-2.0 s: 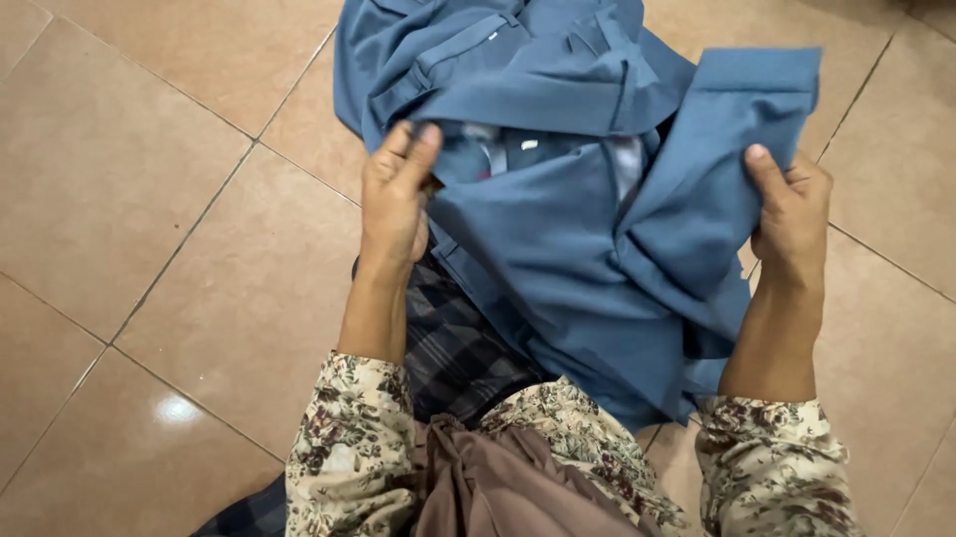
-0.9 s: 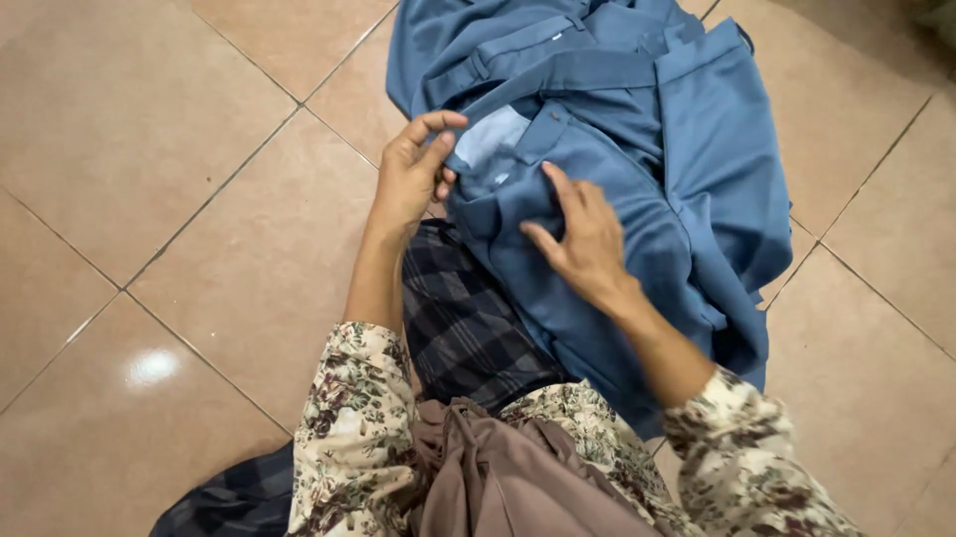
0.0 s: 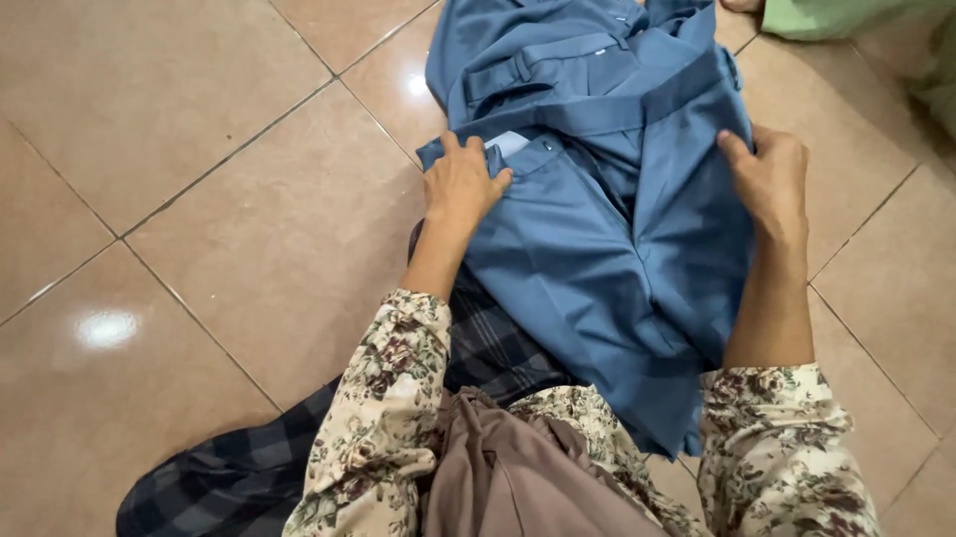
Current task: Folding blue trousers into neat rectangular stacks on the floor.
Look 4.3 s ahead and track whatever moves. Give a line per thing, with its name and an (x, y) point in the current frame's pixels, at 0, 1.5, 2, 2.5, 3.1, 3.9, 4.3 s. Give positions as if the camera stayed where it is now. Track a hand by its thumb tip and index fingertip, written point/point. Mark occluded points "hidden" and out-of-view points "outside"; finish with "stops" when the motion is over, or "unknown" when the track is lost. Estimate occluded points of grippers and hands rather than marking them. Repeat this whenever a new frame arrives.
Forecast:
blue trousers: (612, 239) (537, 251) (511, 229) (473, 240) (365, 285) (354, 288) (323, 296)
left hand: (506, 170)/(474, 153) (377, 245)/(375, 243) (312, 178)/(298, 181) (214, 300)/(219, 318) (74, 462)/(89, 487) (181, 371)/(209, 370) (102, 403)/(133, 404)
right hand: (727, 141)/(739, 151) (391, 313)/(388, 266) (437, 299)/(432, 258) (353, 282)/(343, 274) (239, 378)/(195, 376) (205, 398)/(196, 389) (269, 401)/(237, 377)

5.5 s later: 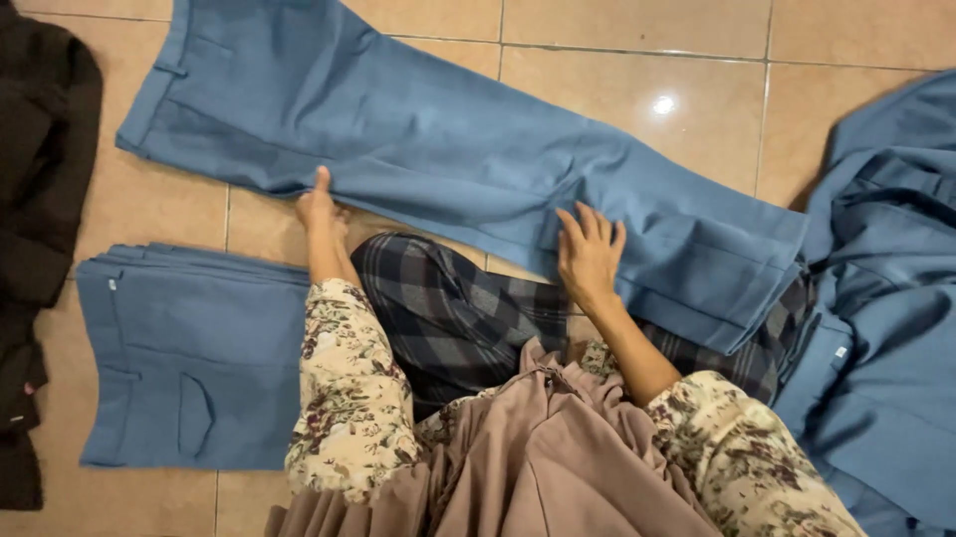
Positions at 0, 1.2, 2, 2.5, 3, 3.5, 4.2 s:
blue trousers: (463, 157) (440, 121) (446, 122) (448, 131) (434, 138) (444, 143) (499, 134)
left hand: (321, 166)/(314, 189) (484, 199)/(485, 180) (483, 198)/(476, 193) (492, 220)/(480, 217) (490, 231)/(486, 211) (479, 222)/(481, 201) (560, 228)/(595, 175)
right hand: (561, 230)/(555, 208) (737, 171)/(747, 162) (720, 177)/(728, 175) (720, 199)/(731, 194) (705, 180)/(731, 176) (762, 137)/(768, 95) (864, 149)/(857, 108)

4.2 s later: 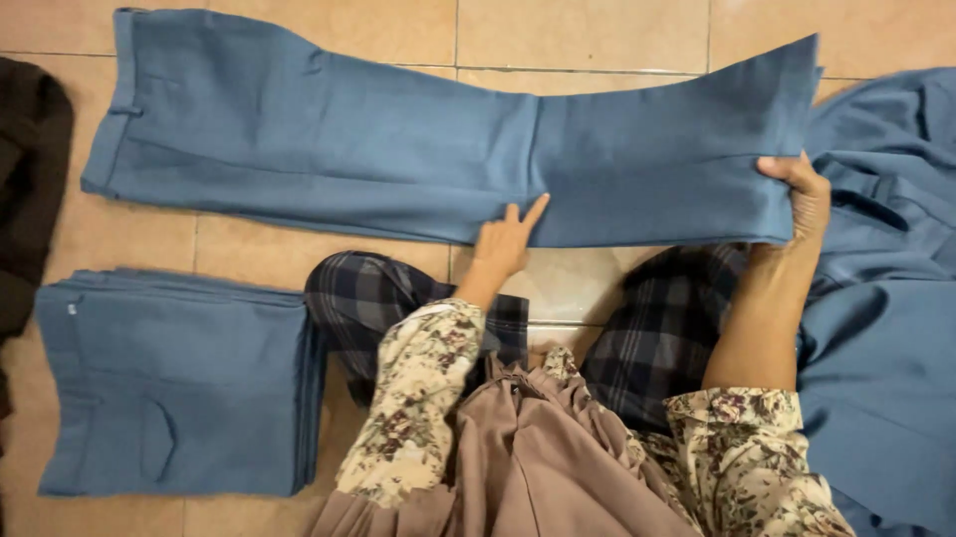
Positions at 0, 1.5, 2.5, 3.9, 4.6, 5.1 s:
blue trousers: (448, 157) (398, 151) (442, 173) (439, 172) (439, 172) (427, 165)
left hand: (513, 246)/(543, 195) (406, 192)/(377, 194) (518, 235)/(516, 203) (511, 237)/(490, 205) (508, 245)/(495, 206) (500, 263)/(454, 211)
right hand: (770, 171)/(764, 134) (582, 187)/(603, 174) (521, 221)/(522, 191) (599, 211)/(616, 188) (558, 222)/(568, 195) (614, 208)/(643, 188)

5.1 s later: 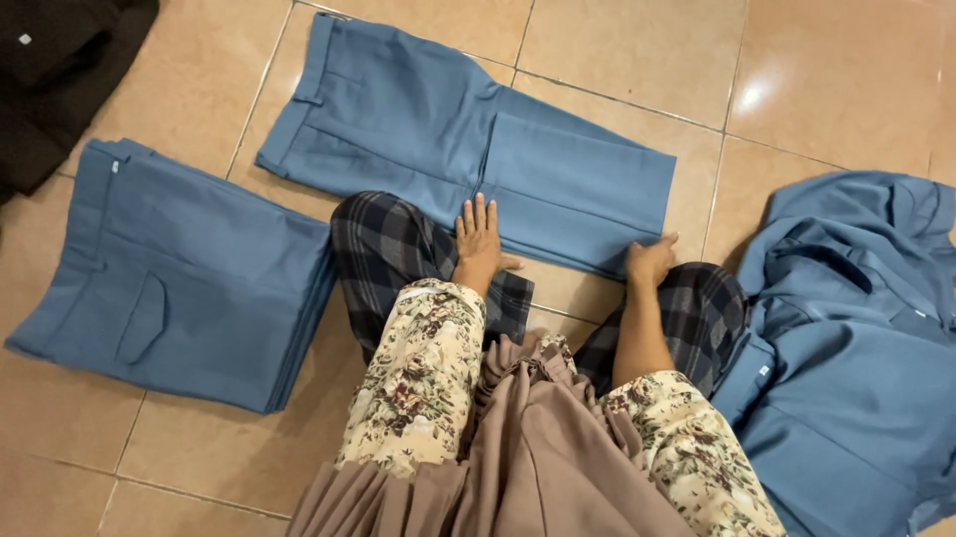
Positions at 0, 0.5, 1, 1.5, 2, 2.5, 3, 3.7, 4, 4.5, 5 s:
blue trousers: (471, 152) (550, 170) (580, 198) (540, 184) (525, 180) (548, 181) stops
left hand: (520, 263)/(490, 202) (556, 266)/(550, 214) (592, 286)/(600, 276) (463, 191)/(453, 189) (429, 197)/(418, 178) (489, 206)/(494, 163) (483, 184)/(460, 158) (469, 172)/(443, 151) (468, 170)/(443, 151) (465, 175)/(441, 155) (453, 187)/(430, 171)
right hand: (635, 243)/(668, 232) (752, 219)/(739, 221) (675, 214)/(686, 197) (541, 218)/(542, 198) (568, 224)/(574, 207) (542, 208)/(556, 183) (615, 204)/(636, 188) (638, 131)/(659, 116) (588, 135)/(601, 108) (552, 173)/(563, 146) (557, 225)/(584, 197)

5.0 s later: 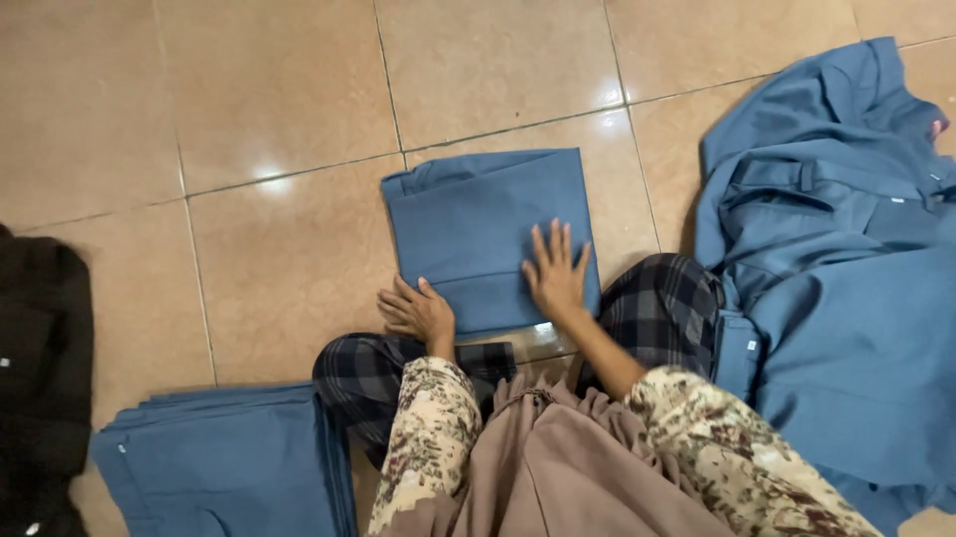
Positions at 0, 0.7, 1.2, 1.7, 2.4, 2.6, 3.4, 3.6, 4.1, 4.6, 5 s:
blue trousers: (490, 239) (490, 256) (435, 303) (494, 255) (508, 268) (507, 266) (366, 269) (290, 308) (124, 526) (181, 487) (178, 487)
left hand: (420, 279)/(394, 276) (443, 302)/(417, 307) (399, 304)/(387, 306) (433, 269)/(413, 256) (449, 278)/(433, 279) (447, 274)/(433, 277) (273, 292)/(274, 296) (187, 352)/(194, 358) outside outside outside
right hand: (524, 265)/(533, 229) (523, 349)/(517, 290) (515, 354)/(491, 330) (553, 295)/(566, 284) (565, 306)/(580, 290) (564, 298)/(579, 280) (420, 249)/(421, 228) (344, 275)/(341, 252) (169, 440)/(154, 417) (248, 412)/(230, 394) (240, 414)/(219, 393)

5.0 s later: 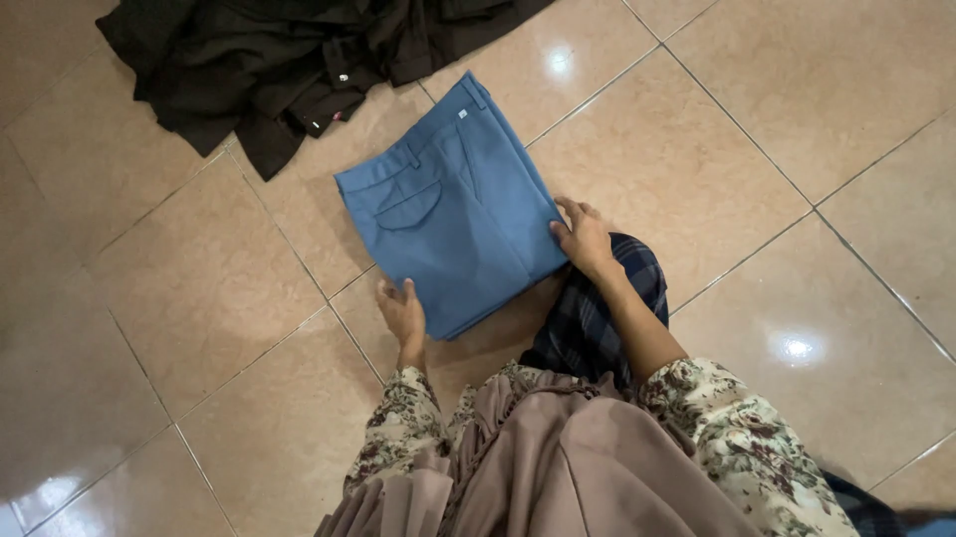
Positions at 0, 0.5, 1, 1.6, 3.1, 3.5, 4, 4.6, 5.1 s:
left hand: (409, 276)/(381, 279) (505, 187)/(475, 161) (612, 182)/(592, 149) (769, 274)/(771, 236) outside outside outside outside outside
right hand: (552, 227)/(557, 200) (591, 202)/(610, 170) (676, 218)/(702, 193) (805, 316)/(839, 306) outside outside outside outside outside

